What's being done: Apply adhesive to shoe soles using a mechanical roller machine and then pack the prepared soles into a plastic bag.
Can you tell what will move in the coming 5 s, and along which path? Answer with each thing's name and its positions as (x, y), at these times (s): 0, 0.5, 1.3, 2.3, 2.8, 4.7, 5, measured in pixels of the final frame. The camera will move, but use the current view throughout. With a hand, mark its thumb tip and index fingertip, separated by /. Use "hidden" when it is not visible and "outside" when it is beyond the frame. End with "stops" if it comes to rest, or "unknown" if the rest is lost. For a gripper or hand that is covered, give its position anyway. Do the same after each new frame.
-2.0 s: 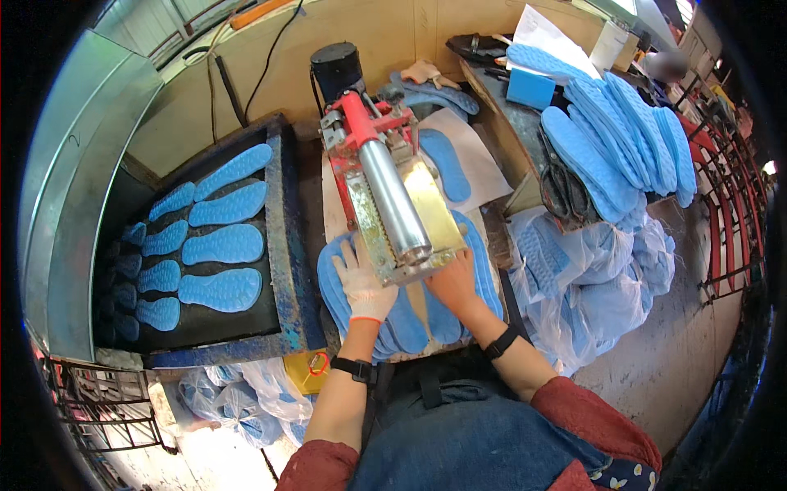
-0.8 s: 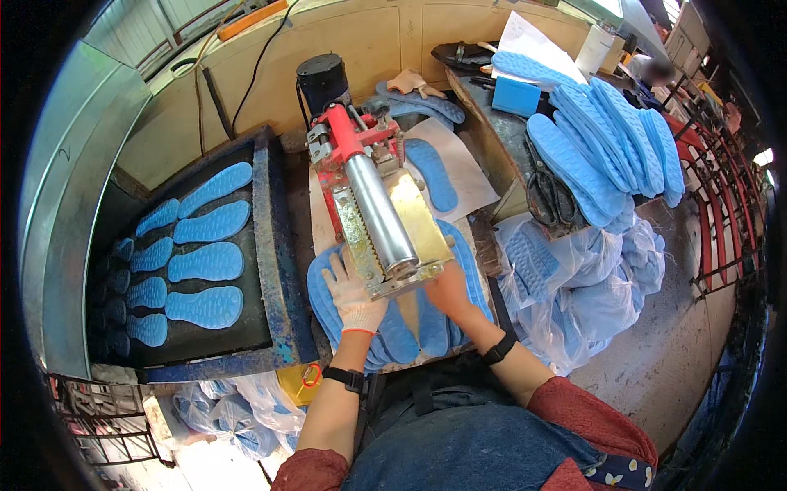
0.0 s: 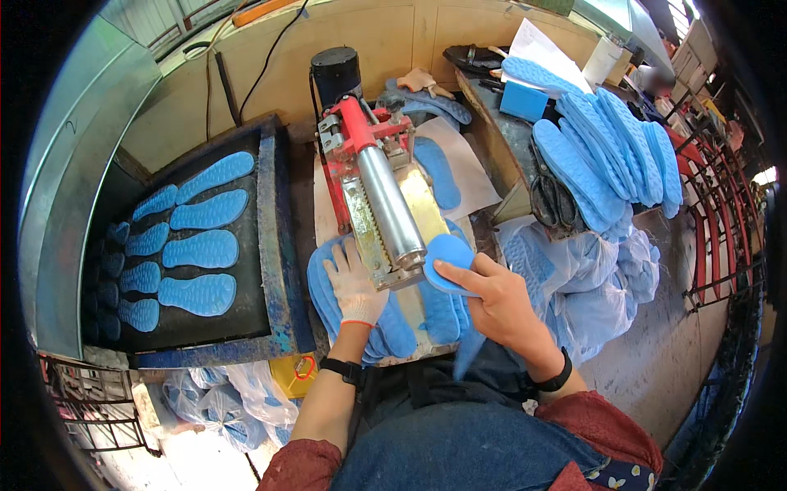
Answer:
blue shoe sole: (457, 288) (473, 279) (462, 275) stops
right hand: (472, 291)/(444, 266) (480, 263)/(469, 245) (423, 257)/(434, 241) (426, 258)/(436, 243) (431, 260)/(438, 242) (421, 256)/(431, 239) (419, 256)/(428, 240)

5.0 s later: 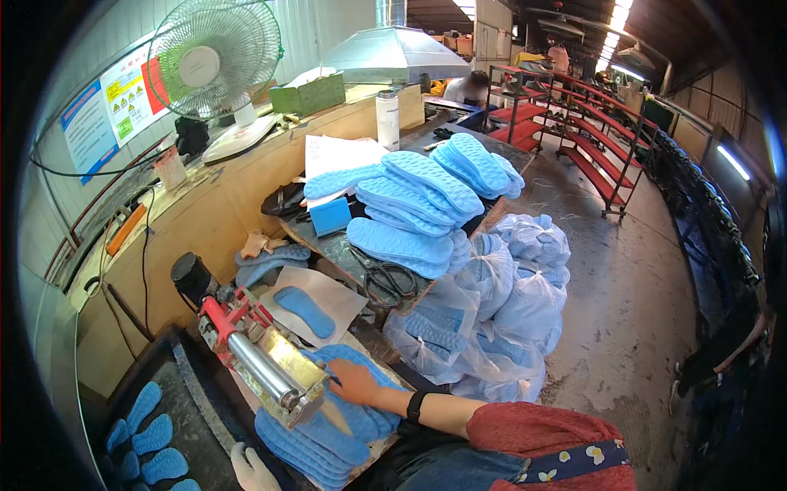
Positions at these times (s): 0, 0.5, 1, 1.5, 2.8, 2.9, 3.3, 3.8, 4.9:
blue shoe sole: (363, 383) (363, 383) (363, 383) (363, 383) (363, 383) (363, 383) (338, 364) (303, 333) (283, 461)
blue shoe sole: (334, 438) (334, 438) (334, 438) (334, 438) (334, 438) (334, 438) (334, 438) (334, 438) (298, 403)
left hand: (248, 451)/(238, 444) (247, 453)/(248, 449) (248, 462)/(225, 442) (254, 453)/(253, 450) (250, 453)/(242, 447) (252, 452)/(245, 446) (255, 449)/(248, 444) (242, 451)/(236, 442) (238, 468)/(252, 446)
right hand: (330, 382)/(329, 366) (331, 383)/(330, 364) (331, 382)/(330, 364) (330, 383)/(330, 363) (331, 382)/(330, 363) (333, 383)/(333, 367) (344, 373)/(342, 359) (334, 325)/(321, 313) (329, 418)/(323, 391)

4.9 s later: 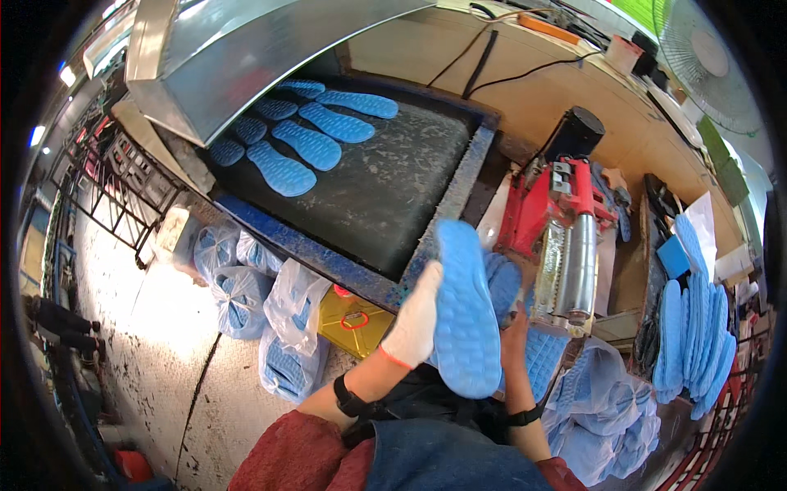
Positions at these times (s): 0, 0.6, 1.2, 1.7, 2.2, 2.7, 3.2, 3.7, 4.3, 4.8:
blue shoe sole: (465, 309) (376, 212) (325, 187) stops
blue shoe sole: (503, 287) (594, 313) (583, 275) (499, 314) (406, 177) (389, 175) (366, 166) stops
blue shoe sole: hidden hidden (516, 353) (516, 353) (516, 353) (553, 357) (601, 277) (566, 263) (470, 254) (403, 134)
left hand: (432, 261)/(460, 265) (370, 199)/(339, 189) (557, 241)/(545, 199) (490, 285)/(508, 289) (389, 148)/(400, 152) (368, 140)/(358, 144) (490, 247)/(487, 220) (521, 258)/(521, 235) (428, 207)/(468, 208) (378, 114)/(395, 121)
right hand: (491, 320)/(515, 305) (575, 334)/(585, 317) (615, 300)/(621, 273) (535, 339)/(554, 323) (525, 341)/(542, 325) (553, 335)/(553, 327) (610, 308)/(618, 283) (575, 325)/(585, 309) (483, 321)/(511, 301) (484, 325)/(507, 310)

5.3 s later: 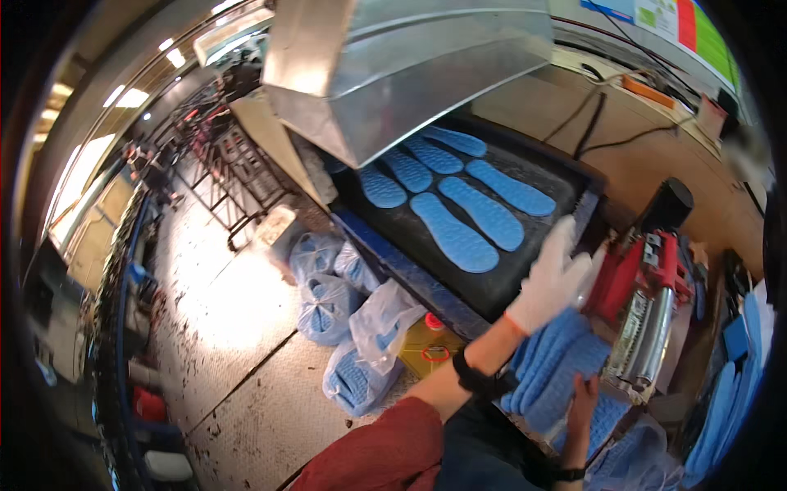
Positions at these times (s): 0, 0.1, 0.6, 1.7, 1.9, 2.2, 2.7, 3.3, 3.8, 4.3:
blue shoe sole: (567, 383) (581, 400) (675, 345) (577, 262) (541, 167) (522, 159) (507, 155) stops
left hand: (577, 256)/(564, 220) (560, 286)/(548, 245) (581, 299)/(589, 268) (559, 222)/(576, 229) (531, 145)/(531, 150) (515, 143)/(518, 156) (551, 320)/(551, 290) (553, 323)/(548, 291) (552, 325)/(548, 292) (553, 325)/(548, 298)
right hand: (578, 380)/(584, 371) (591, 390)/(602, 377) (676, 382)/(682, 356) (588, 404)/(606, 389) (587, 407)/(605, 393) (579, 410)/(599, 396) (599, 396)/(624, 386) (604, 390)/(631, 379) (603, 393)/(628, 383) (601, 401)/(621, 391)

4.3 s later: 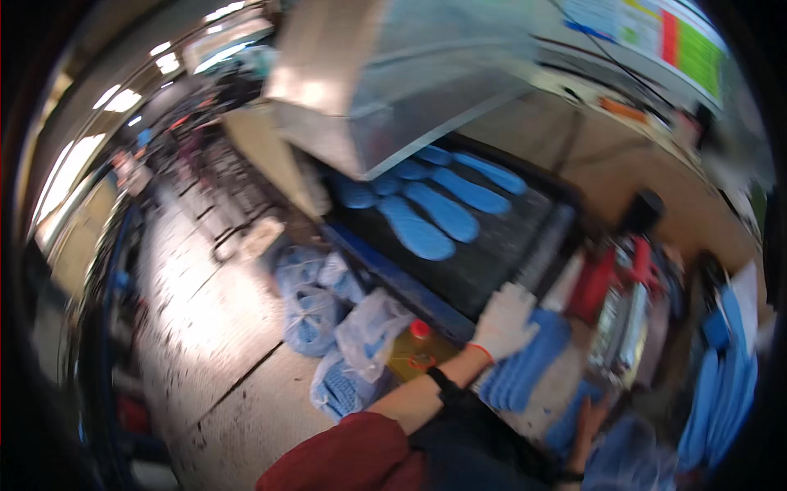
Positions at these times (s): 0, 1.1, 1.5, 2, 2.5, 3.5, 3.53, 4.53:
blue shoe sole: (569, 423) (629, 332) (550, 367) (490, 274) (445, 250) stops
blue shoe sole: (539, 362) (539, 362) (548, 371) (558, 381) (650, 338) (541, 359) (542, 351) (471, 226)
blue shoe sole: hidden (588, 415) (588, 415) (588, 415) (588, 415) (588, 415) (576, 418) (667, 341)
left hand: (535, 325)/(529, 300) (590, 313)/(594, 287) (546, 339)/(561, 346) (477, 256)/(490, 256) (576, 296)/(574, 263) (531, 323)/(548, 334) (526, 315)/(542, 321) (550, 256)/(552, 240)
right hand: (586, 398)/(605, 387) (634, 398)/(637, 388) (550, 376)/(562, 361) (559, 376)/(570, 367) (663, 362)/(667, 338) (576, 404)/(595, 401) (577, 404)/(596, 401) (649, 372)/(660, 353)

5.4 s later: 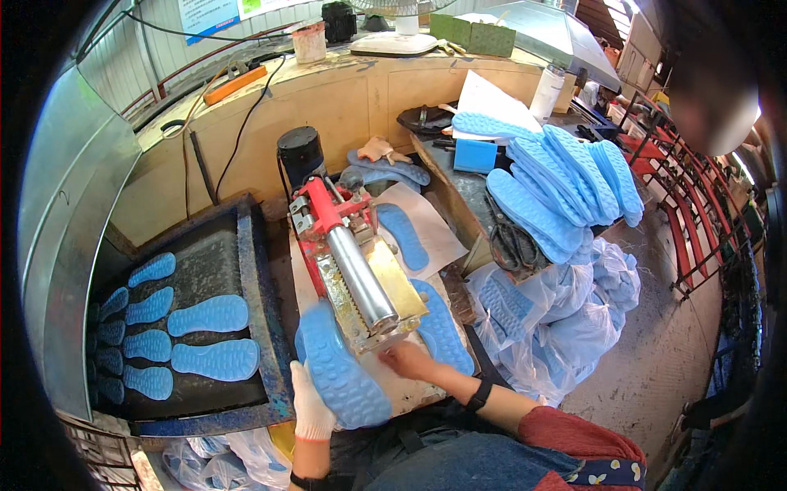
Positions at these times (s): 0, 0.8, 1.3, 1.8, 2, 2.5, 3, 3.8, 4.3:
blue shoe sole: (342, 366) (212, 271) (195, 283) stops
blue shoe sole: hidden (374, 350) (455, 313) (356, 267) (352, 267) (342, 352) (207, 241) (194, 245) (194, 245)
small stack of blue soles: (331, 376) (331, 376) (331, 376) (331, 376) (331, 376) (331, 376) (331, 376) (331, 376) (360, 368)
small stack of blue soles: (441, 329) (441, 329) (441, 329) (441, 329) (441, 329) (441, 329) (441, 329) (441, 329) (426, 348)
left hand: (289, 360)/(324, 347) (193, 261)/(203, 255) (199, 264)/(196, 253) (283, 259)/(279, 228) (302, 282)/(296, 256) (302, 339)/(327, 325) (191, 237)/(199, 237) (333, 349)/(297, 334) (342, 338)/(318, 321)
right hand: (376, 356)/(380, 351) (381, 359)/(380, 344) (458, 317)/(451, 292) (410, 253)/(391, 241) (419, 263)/(405, 246) (416, 330)/(412, 309) (421, 332)/(417, 312) (422, 324)/(436, 296) (404, 330)/(416, 293)

